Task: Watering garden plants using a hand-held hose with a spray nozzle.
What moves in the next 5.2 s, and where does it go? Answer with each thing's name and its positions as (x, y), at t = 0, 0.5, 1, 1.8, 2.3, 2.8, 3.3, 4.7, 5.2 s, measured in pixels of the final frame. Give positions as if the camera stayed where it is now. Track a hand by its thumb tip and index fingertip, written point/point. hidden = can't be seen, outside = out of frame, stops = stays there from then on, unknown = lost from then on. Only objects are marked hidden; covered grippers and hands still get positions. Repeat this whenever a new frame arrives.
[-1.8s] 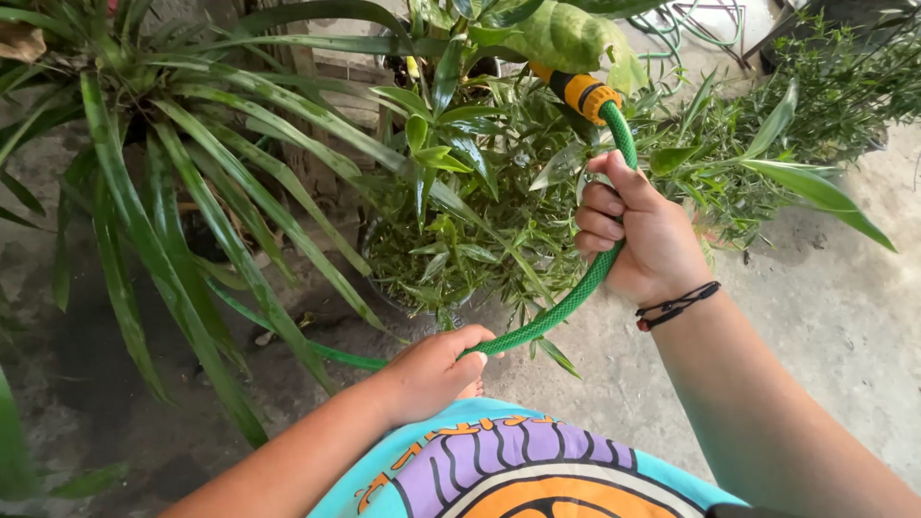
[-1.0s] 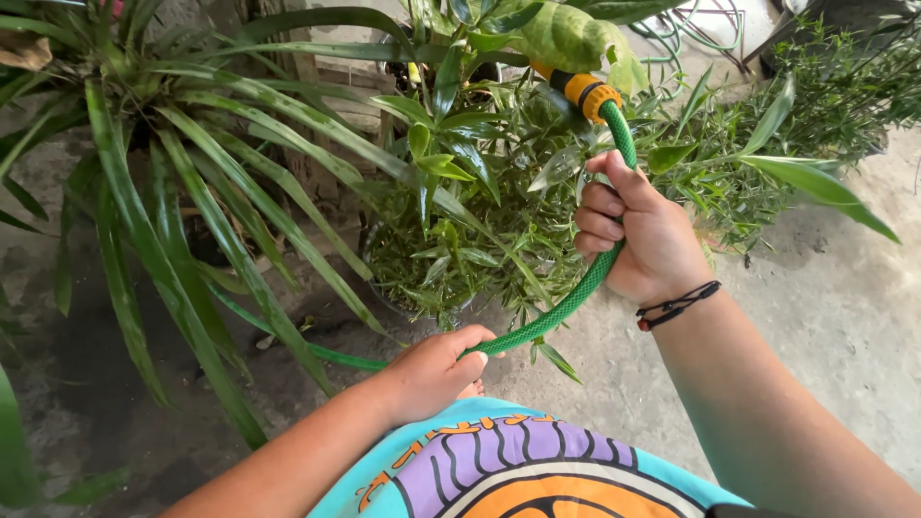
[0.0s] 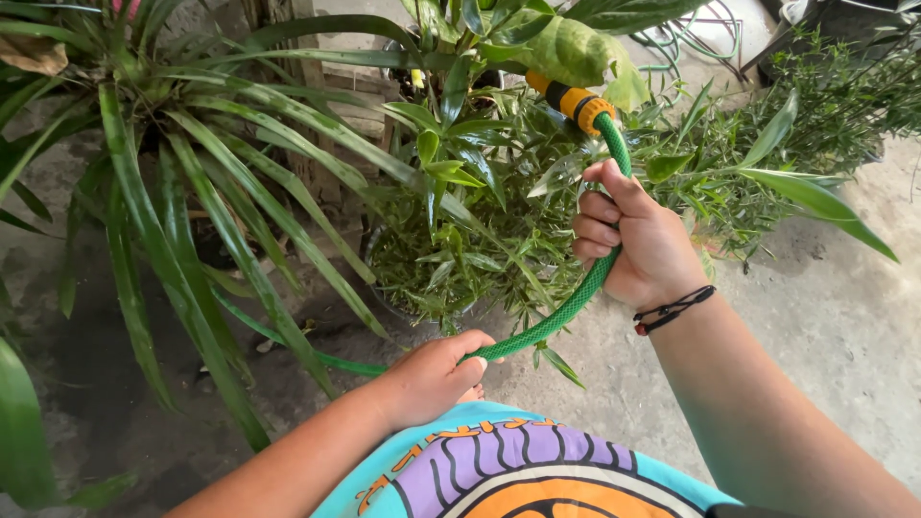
green garden hose with orange and black spray nozzle: (600, 270) (601, 271) (600, 271) (598, 275) (598, 274) (597, 273) (596, 273) (593, 249) (582, 246)
left hand: (477, 366)/(497, 362) (477, 366)/(495, 360) (475, 367)/(494, 355) (476, 369)/(489, 369) (476, 367)/(490, 366) (476, 366)/(490, 364) (474, 366)/(490, 363) (483, 340)/(494, 322) (473, 335)/(482, 313)
right hand: (614, 164)/(597, 178) (613, 164)/(597, 179) (613, 164)/(595, 178) (611, 169)/(595, 184) (611, 171)/(594, 183) (609, 169)/(593, 182) (608, 169)/(592, 181) (626, 175)/(596, 152) (619, 194)/(593, 155)

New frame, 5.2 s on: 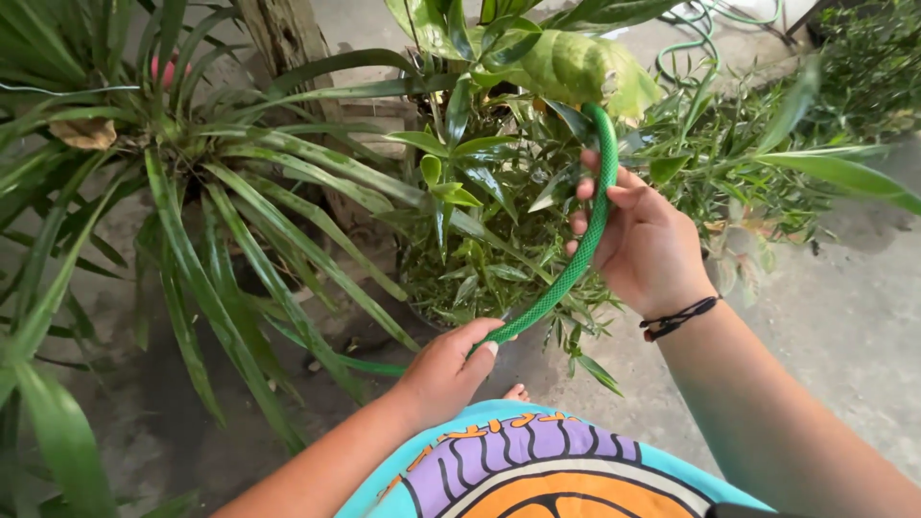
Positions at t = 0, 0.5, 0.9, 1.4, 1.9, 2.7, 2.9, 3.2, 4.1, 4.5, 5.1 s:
green garden hose with orange and black spray nozzle: (589, 248) (586, 254) (590, 255) (591, 258) (592, 258) (589, 257) (585, 256) (582, 259) (584, 266) stops
left hand: (492, 351)/(501, 327) (494, 356)/(504, 335) (495, 360)/(506, 339) (495, 359)/(506, 339) (494, 359)/(506, 341) (494, 362)/(508, 346) (495, 366)/(510, 353) (497, 369)/(514, 360) (505, 378)/(523, 370) stops
right hand: (617, 189)/(585, 155) (611, 195)/(580, 170) (610, 202)/(574, 174) (612, 201)/(576, 172) (612, 202)/(577, 172) (608, 204)/(575, 172) (601, 206)/(572, 175) (592, 207)/(563, 178) (585, 215)/(559, 194) (586, 219)/(560, 196) (586, 222)/(561, 201)

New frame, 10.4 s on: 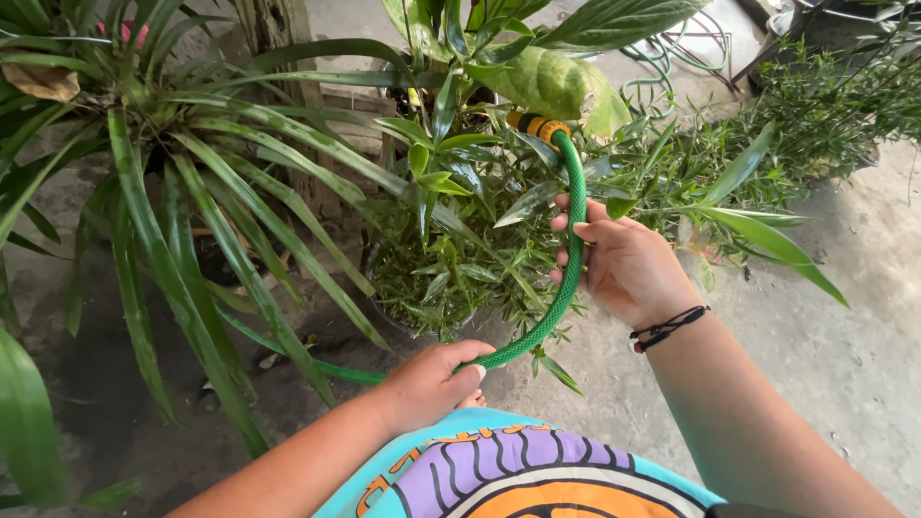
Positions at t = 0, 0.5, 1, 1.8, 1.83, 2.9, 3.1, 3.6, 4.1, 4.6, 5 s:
green garden hose with orange and black spray nozzle: (574, 268) (572, 268) (573, 268) (570, 269) (570, 269) (570, 278) (570, 278) (544, 267) (491, 241) (442, 221) (447, 215)
left hand: (478, 374)/(495, 361) (476, 374)/(495, 361) (475, 373)/(493, 361) (475, 370)/(491, 367) (475, 371)/(491, 367) (470, 371)/(483, 361) (470, 373)/(482, 363) (466, 364)/(470, 363) (479, 295)/(476, 292) (436, 231)/(435, 253) (440, 224)/(442, 252)
right hand: (581, 226)/(558, 204) (581, 227)/(558, 203) (582, 226)/(560, 201) (581, 227)/(559, 203) (580, 227)/(559, 203) (587, 236)/(569, 211) (586, 237)/(569, 212) (565, 226)/(557, 202) (509, 211)/(501, 183) (555, 232)/(576, 196) (627, 256)/(662, 244)

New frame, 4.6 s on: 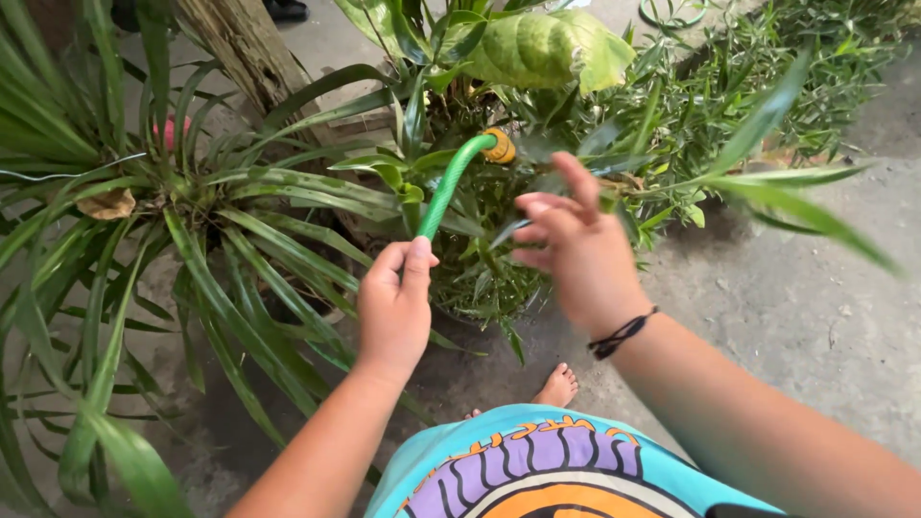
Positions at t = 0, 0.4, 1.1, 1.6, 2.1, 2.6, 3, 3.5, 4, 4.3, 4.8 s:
green garden hose with orange and black spray nozzle: (426, 233) (429, 226) (432, 187) (435, 178) (440, 176) (432, 179) (426, 159) (421, 149) (416, 153) stops
left hand: (421, 246)/(432, 265) (423, 238)/(437, 262) (426, 200)/(441, 223) (429, 191)/(444, 216) (432, 191)/(448, 214) (425, 193)/(442, 215) (421, 172)/(437, 196) (417, 160)/(433, 181) (411, 167)/(426, 190) (411, 164)/(427, 189) (405, 162)/(422, 188)
right hand: (539, 209)/(559, 160) (639, 203)/(685, 173) (649, 210)/(692, 182) (644, 214)/(688, 185) (643, 215)/(685, 184) (638, 215)/(680, 184) (638, 213)/(676, 183) (632, 214)/(670, 181) (622, 216)/(656, 178) stops

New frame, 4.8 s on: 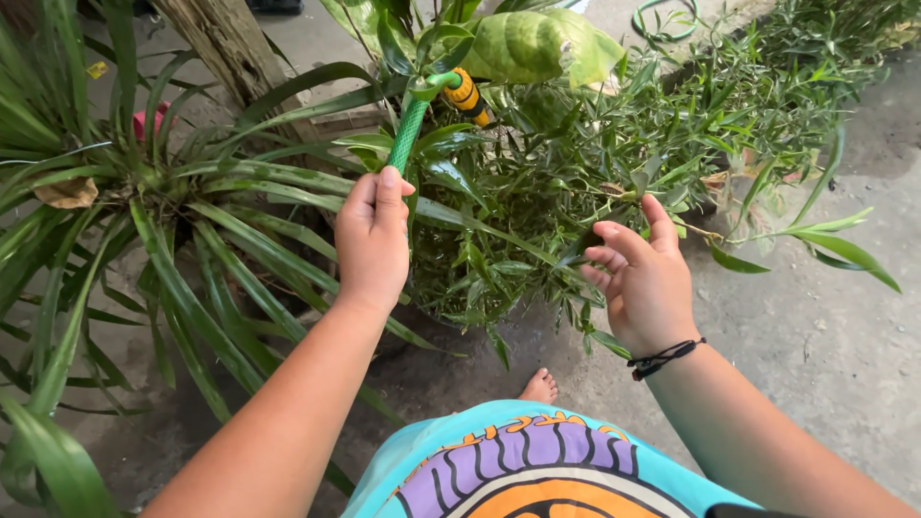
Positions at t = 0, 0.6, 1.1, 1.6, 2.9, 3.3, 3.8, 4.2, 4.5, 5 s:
green garden hose with orange and black spray nozzle: (396, 161) (399, 162) (399, 163) (401, 166) (404, 170) (406, 173) (404, 176) (406, 177) stops
left hand: (390, 175)/(408, 200) (390, 176)/(411, 201) (393, 175)/(411, 201) (394, 177)/(412, 204) (397, 183)/(415, 208) (399, 187)/(416, 211) (398, 188)/(415, 212) (399, 191)/(417, 216) stops

